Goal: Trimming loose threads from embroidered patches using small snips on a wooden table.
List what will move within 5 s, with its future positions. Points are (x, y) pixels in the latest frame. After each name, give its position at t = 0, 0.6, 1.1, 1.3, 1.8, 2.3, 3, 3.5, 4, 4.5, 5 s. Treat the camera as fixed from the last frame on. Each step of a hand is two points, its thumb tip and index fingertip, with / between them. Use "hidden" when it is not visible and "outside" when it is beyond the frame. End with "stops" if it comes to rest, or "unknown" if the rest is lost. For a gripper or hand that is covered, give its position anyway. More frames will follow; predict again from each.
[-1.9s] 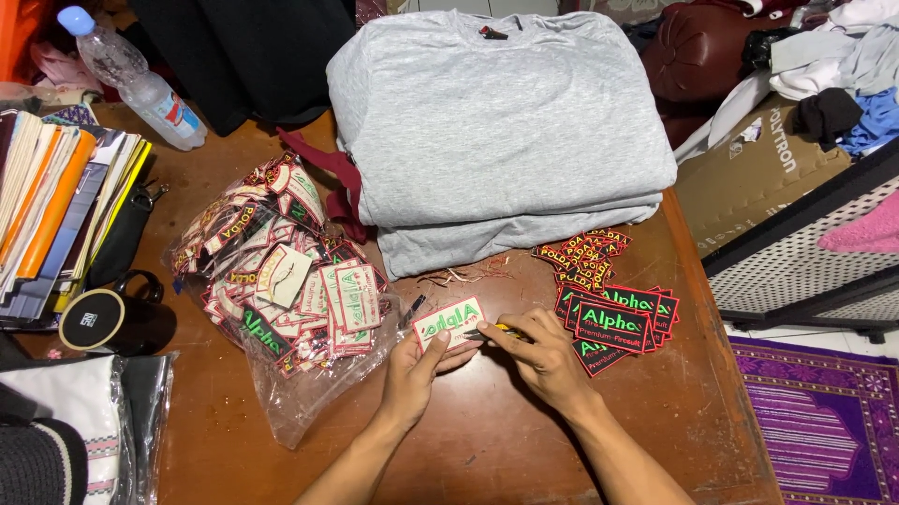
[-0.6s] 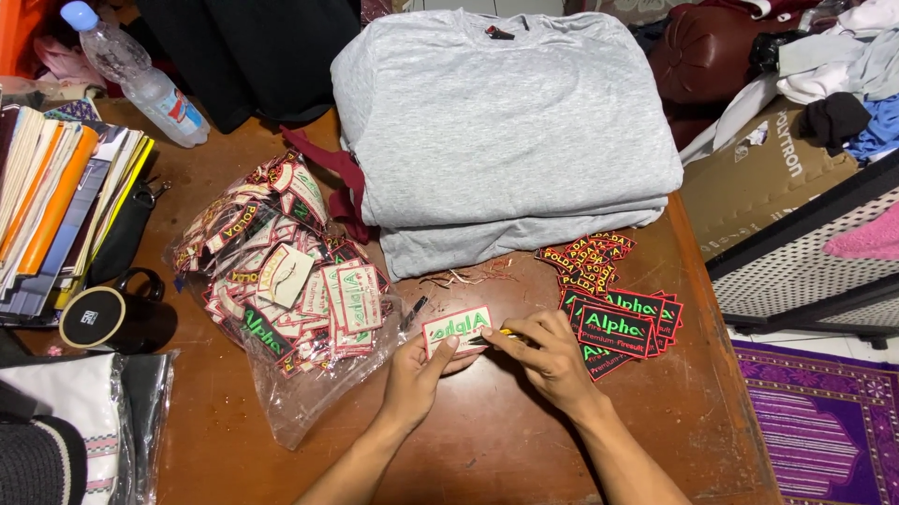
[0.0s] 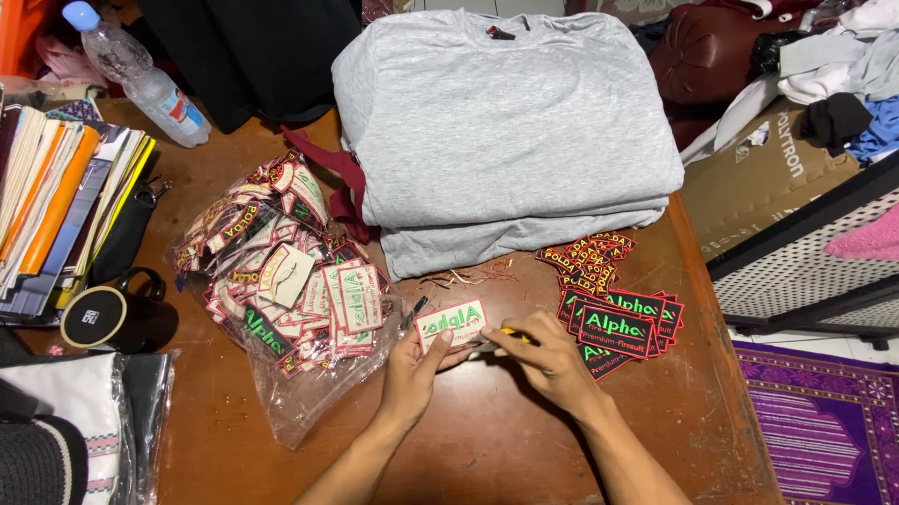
rectangular embroidered Alpha patch: (452, 327) (461, 333) (469, 344) (473, 348) (453, 345) (467, 362) (465, 362) (476, 376) (466, 370) stops
yellow-handled thread snips: (504, 337) (500, 361) (500, 365) (506, 361) (511, 351) (513, 350) (528, 329) (506, 352) (522, 331) (505, 349) (508, 351)
left hand: (451, 334)/(458, 324) (464, 341)/(457, 338) (474, 357)/(462, 328) (476, 357)/(471, 326) (464, 348)/(457, 325) (481, 368)/(473, 347) (474, 353)/(467, 344) (485, 362)/(482, 347) (471, 351)/(462, 339) (469, 352)/(469, 342) (472, 355)/(472, 347)
right hand: (506, 346)/(487, 330) (489, 361)/(486, 337) (481, 376)/(496, 350) (485, 372)/(502, 350) (494, 355)/(500, 344) (486, 354)/(490, 345) (508, 330)/(511, 331) (495, 354)/(491, 355) (511, 337)/(503, 313) (495, 362)/(490, 339) (495, 361)/(490, 346)

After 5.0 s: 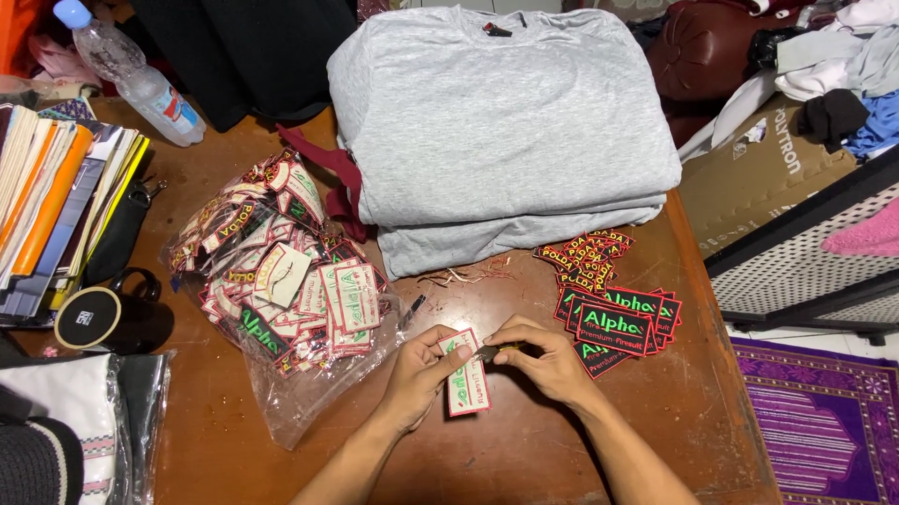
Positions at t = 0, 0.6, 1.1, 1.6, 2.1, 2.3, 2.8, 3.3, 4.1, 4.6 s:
rectangular embroidered Alpha patch: (464, 372) (463, 372) (468, 358) (472, 358) (472, 357) (472, 357) (471, 358) (472, 358) (464, 346) (490, 358)
yellow-handled thread snips: (506, 348) (509, 343) (512, 332) (502, 331) (504, 333) (504, 333) (503, 334) (503, 329) (519, 340) (532, 332)
left hand: (470, 353)/(470, 345) (469, 353)/(465, 349) (460, 344)/(440, 353) (461, 345)/(443, 352) (462, 346)/(442, 354) (461, 346)/(440, 354) (462, 348)/(443, 353) (462, 346)/(445, 353) (458, 340)/(439, 341) (480, 362)/(482, 352)
right hand: (493, 359)/(488, 344) (502, 348)/(496, 337) (497, 343)/(495, 322) (490, 344)/(487, 323) (491, 344)/(488, 325) (491, 345)/(488, 326) (490, 346)/(486, 327) (494, 337)/(492, 319) (489, 345)/(497, 348) (510, 328)/(501, 326)

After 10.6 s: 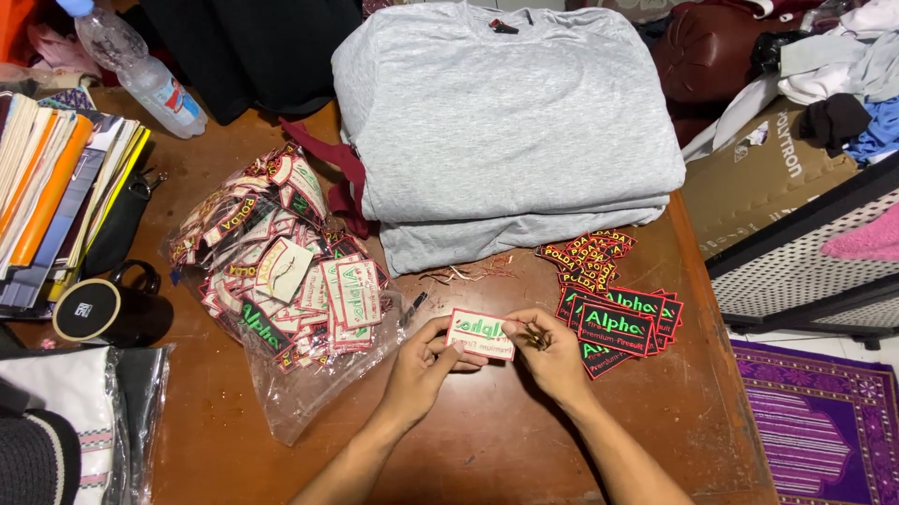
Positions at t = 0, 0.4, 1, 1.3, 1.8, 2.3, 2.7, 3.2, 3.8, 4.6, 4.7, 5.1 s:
rectangular embroidered Alpha patch: (482, 335) (485, 334) (485, 331) (482, 327) (479, 322) (476, 324) (481, 333) (481, 329) (475, 327) (466, 363) stops
yellow-handled thread snips: (535, 335) (538, 335) (549, 330) (537, 335) (509, 378) (543, 337) (533, 337) (556, 326) (539, 336) (543, 327) (531, 332) (527, 340)
left hand: (464, 343)/(471, 323) (463, 338)/(468, 331) (461, 339)/(468, 330) (455, 336)/(462, 327) (471, 349)/(477, 324) (459, 336)/(466, 329) (465, 341)/(471, 336) (463, 340)/(469, 334) (458, 336)/(465, 329) (467, 347)/(472, 334) (472, 350)/(479, 338) (472, 351)/(481, 341)
right hand: (506, 329)/(504, 326) (509, 327)/(507, 323) (524, 315)/(511, 313) (507, 327)/(510, 329) (492, 358)/(493, 341) (526, 317)/(519, 304) (503, 329)/(511, 320) (535, 314)/(533, 307) (509, 345)/(510, 324) (528, 324)/(520, 328) (527, 338)/(508, 327) (506, 341)/(504, 338)

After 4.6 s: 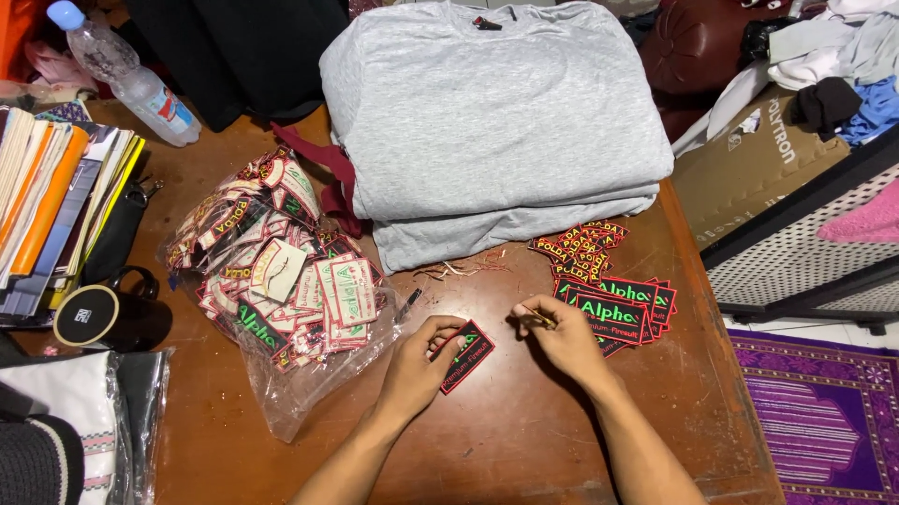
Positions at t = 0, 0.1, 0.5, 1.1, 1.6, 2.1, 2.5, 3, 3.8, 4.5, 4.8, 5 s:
yellow-handled thread snips: (535, 318) (523, 324) (520, 332) (509, 336) (502, 356) (494, 345) (519, 325) (514, 314) (498, 353) (510, 342) (504, 330) (505, 331)
left hand: (460, 341)/(465, 327) (464, 343)/(472, 331) (464, 343)/(473, 334) (462, 346)/(472, 337) (470, 352)/(475, 340) (472, 358)/(474, 341) (474, 340)/(475, 339) (465, 340)/(472, 342) (483, 347)/(484, 347) (477, 350)/(476, 356) (474, 347)/(475, 354) (472, 343)/(474, 352)
right hand: (520, 315)/(512, 320) (520, 330)/(501, 320) (498, 333)/(497, 330) (486, 336)/(485, 335) (511, 355)/(499, 353) (510, 345)/(487, 334) (511, 331)/(507, 312) (505, 327)/(507, 302) (500, 332)/(483, 324) (508, 354)/(500, 341) (508, 345)/(496, 327) (508, 343)/(498, 333)

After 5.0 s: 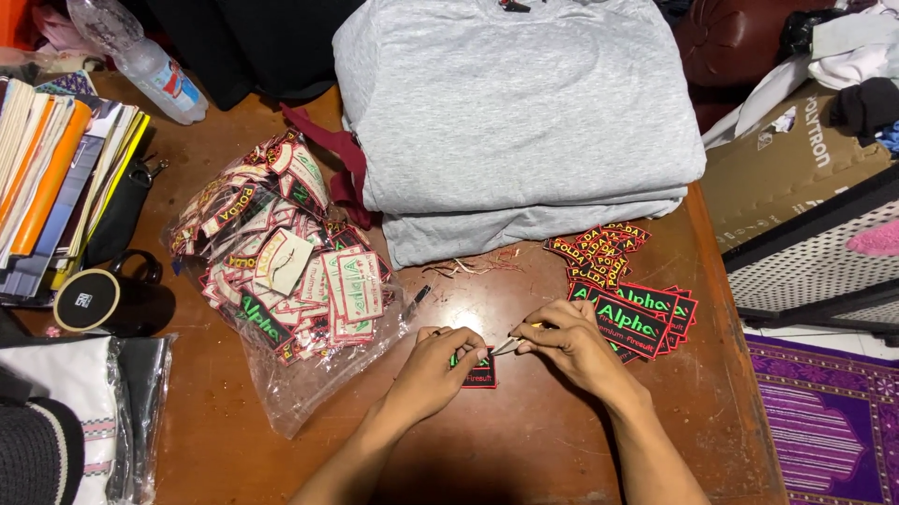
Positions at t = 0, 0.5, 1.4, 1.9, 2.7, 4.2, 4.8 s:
left hand: (482, 349)/(483, 357) (482, 349)/(481, 359) (482, 349)/(479, 357) (483, 348)/(479, 358) (448, 328)/(452, 312) (479, 352)/(484, 350) (474, 343)/(479, 342)

